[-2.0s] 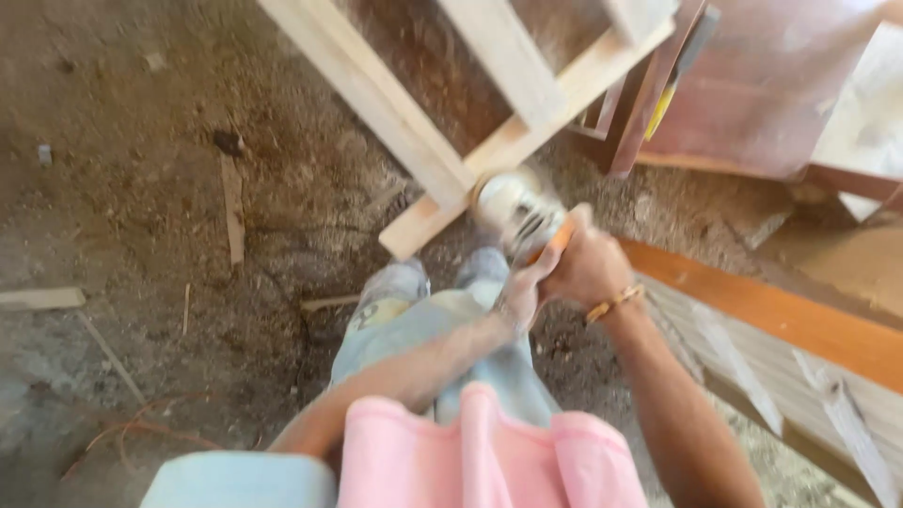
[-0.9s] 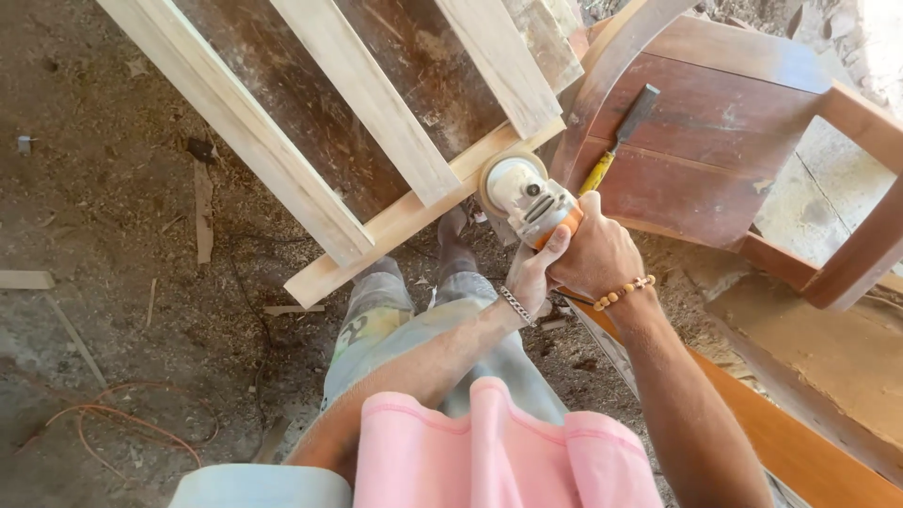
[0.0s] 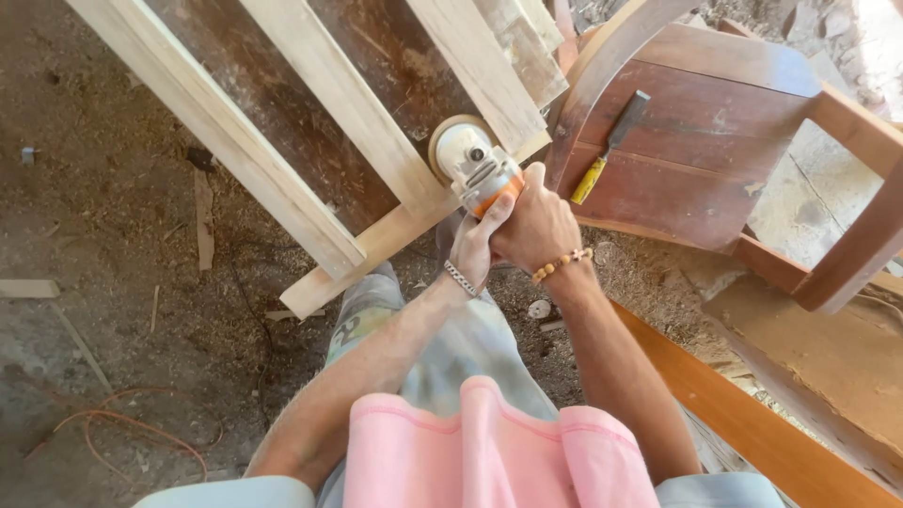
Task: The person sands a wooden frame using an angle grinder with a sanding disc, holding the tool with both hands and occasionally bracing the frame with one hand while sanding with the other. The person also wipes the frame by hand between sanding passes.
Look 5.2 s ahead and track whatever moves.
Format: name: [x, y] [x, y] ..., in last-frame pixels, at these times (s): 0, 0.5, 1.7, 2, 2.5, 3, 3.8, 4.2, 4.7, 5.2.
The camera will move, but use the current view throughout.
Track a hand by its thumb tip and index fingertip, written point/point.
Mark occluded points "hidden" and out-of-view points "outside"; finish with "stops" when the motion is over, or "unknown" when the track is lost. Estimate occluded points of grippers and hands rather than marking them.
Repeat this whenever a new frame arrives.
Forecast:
orange and silver angle grinder: [480, 174] [494, 181] [531, 199] [564, 172] [563, 174] [596, 151] [609, 205] [595, 207] [542, 246] [550, 234]
pale slatted wooden frame: [332, 82] [332, 82] [332, 82] [332, 82] [332, 82] [332, 82] outside outside outside outside
left hand: [504, 204]/[517, 200] [520, 215]/[529, 206] [561, 229]/[565, 211] [600, 199]/[598, 190] [594, 202]/[589, 185] [623, 183]/[614, 177] [563, 77]/[580, 10] [581, 68]/[595, 2] [590, 64]/outside [591, 58]/outside
right hand: [488, 225]/[526, 196] [504, 238]/[536, 207] [543, 254]/[576, 212] [576, 229]/[608, 185] [582, 228]/[609, 182] [602, 211]/[632, 175] [626, 193]/[601, 175] [614, 196]/[594, 176] [560, 233]/[541, 210] [569, 221]/[552, 199]

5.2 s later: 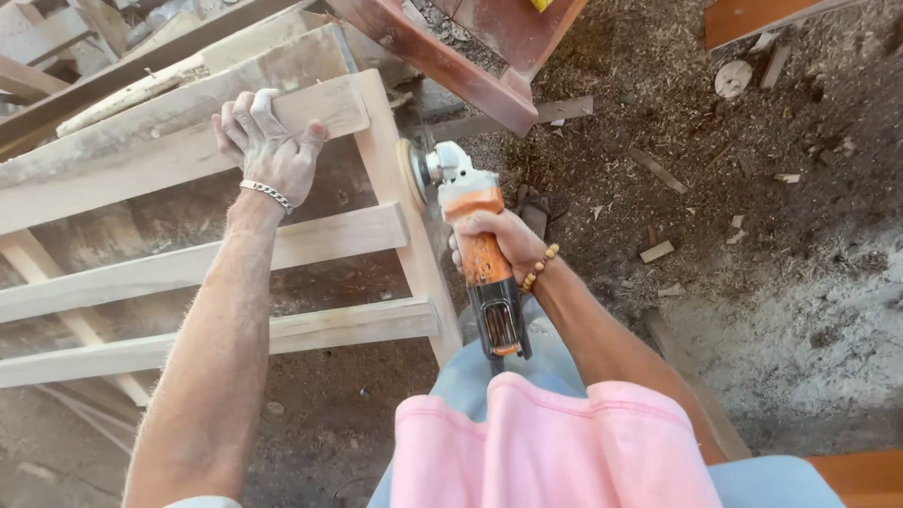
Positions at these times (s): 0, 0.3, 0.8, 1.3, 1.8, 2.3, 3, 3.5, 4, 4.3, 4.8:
orange and silver angle grinder: [477, 237] [460, 166] [498, 293] [469, 193] [509, 348] [480, 277] [490, 354] [501, 402] [503, 403] [505, 404] [500, 384]
pale slatted wooden frame: [169, 271] [170, 270] [158, 273] [143, 284] [254, 241] [250, 240] [267, 206] [259, 183] [255, 179] [249, 172] [255, 171]
left hand: [326, 131]/[268, 95] [323, 125]/[264, 90] [320, 117]/[263, 81] [312, 114]/[257, 83] [301, 103]/[245, 71] [296, 103]/[238, 74] [264, 100]/[242, 99] [221, 85]/[232, 69] [219, 79]/[225, 75] stops
right hand: [463, 220]/[448, 213] [449, 162]/[435, 163] [489, 282]/[472, 270] [458, 189]/[444, 183] [497, 343]/[482, 331] [472, 283]/[459, 276] [478, 356]/[467, 341] [495, 416]/[484, 400] [496, 416]/[486, 405] [498, 423]/[490, 413] [492, 398]/[483, 380]

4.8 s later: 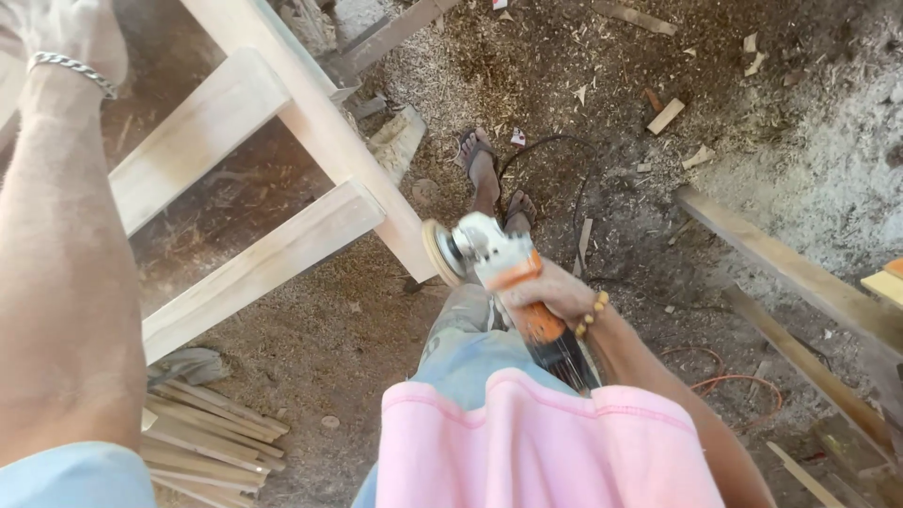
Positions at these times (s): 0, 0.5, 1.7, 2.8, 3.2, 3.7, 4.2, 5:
orange and silver angle grinder: [515, 282] [492, 244] hidden outside [18, 323] [15, 362] [137, 409] [113, 434]
pale slatted wooden frame: [183, 148] [85, 282] [92, 289] [93, 348] stops
left hand: [76, 23]/[96, 19] outside [188, 365]/[150, 355] outside/[39, 289] [5, 357]/[50, 298] [11, 394]/[46, 340] [126, 431]/[152, 383] [87, 446]/[111, 399]
right hand: [509, 299]/[495, 285] [483, 248]/[466, 236] unknown

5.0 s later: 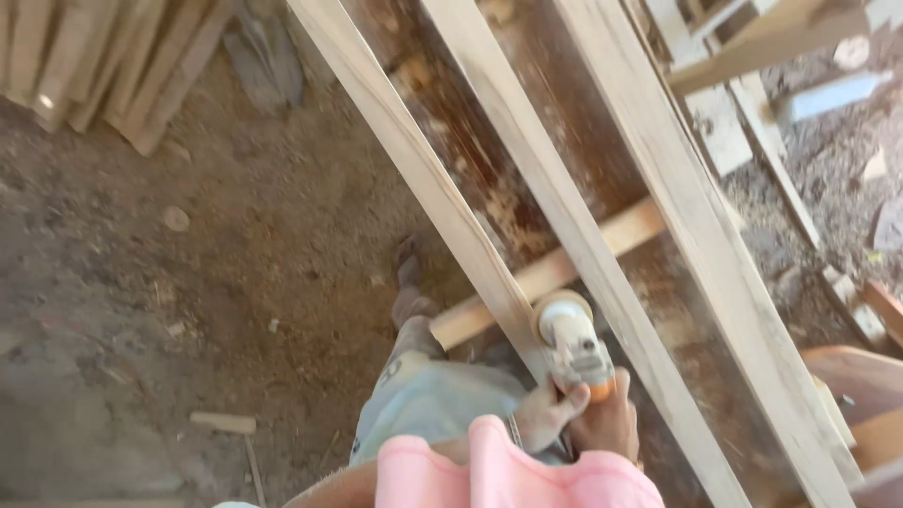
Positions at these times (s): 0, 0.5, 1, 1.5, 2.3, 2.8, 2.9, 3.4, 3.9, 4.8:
orange and silver angle grinder: [577, 353] [554, 254] outside outside outside outside outside outside outside outside
left hand: [575, 323]/[578, 307] [551, 261]/[545, 271] [436, 26]/[455, 54] outside/[444, 21] outside/[447, 11] outside/[440, 20] outside/[438, 12] outside outside/[430, 4] [427, 21]/[443, 45]
right hand: [560, 387]/[600, 360] [509, 289]/[530, 276] [414, 45]/[463, 28] [405, 14]/outside [405, 3]/outside [410, 16]/outside outside outside outside [413, 43]/[464, 20]

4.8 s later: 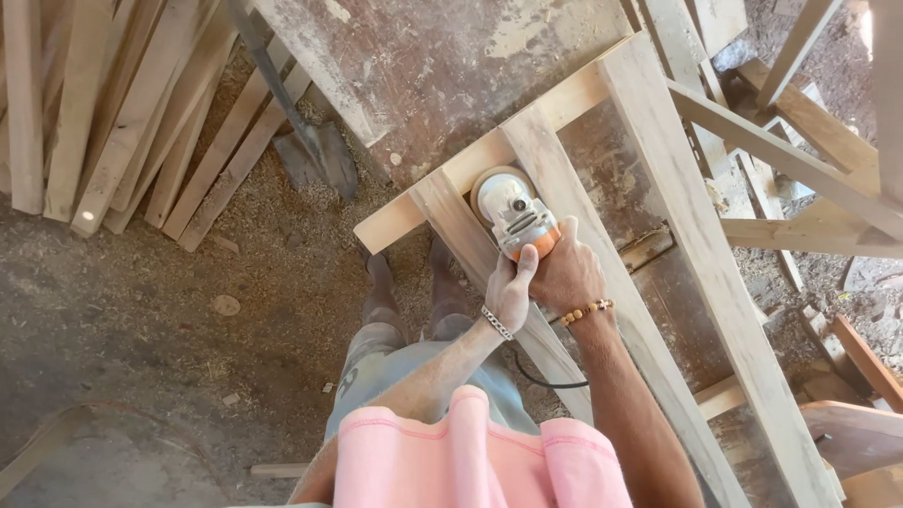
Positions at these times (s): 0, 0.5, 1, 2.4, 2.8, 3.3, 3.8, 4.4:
orange and silver angle grinder: [516, 216] [570, 276] [635, 201] [397, 286] [378, 227] [376, 232] [400, 217] [409, 233]
left hand: [529, 246]/[527, 237] [581, 315]/[576, 287] [647, 236]/[619, 244] [416, 318]/[429, 296] [388, 253]/[402, 235] [386, 254]/[394, 236] [407, 245]/[413, 229] [415, 255]/[423, 235]
right hand: [515, 263]/[561, 241] [562, 325]/[605, 295] [614, 238]/[667, 228] [407, 330]/[443, 300] [377, 271]/[417, 244] [387, 275]/[416, 252] [394, 265]/[430, 238] [408, 273]/[445, 246]

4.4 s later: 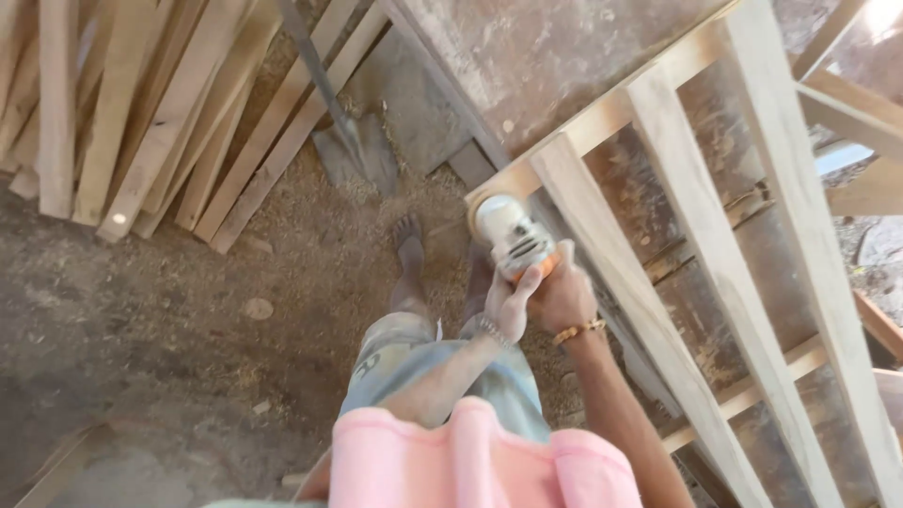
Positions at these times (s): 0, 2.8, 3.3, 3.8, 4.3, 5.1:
orange and silver angle grinder: [515, 240] hidden hidden [577, 473] [692, 460] [806, 473]
pale slatted wooden frame: [736, 296] [796, 379] [841, 374] [896, 367] [895, 362] [856, 425]
left hand: [534, 264]/[526, 240] outside unknown

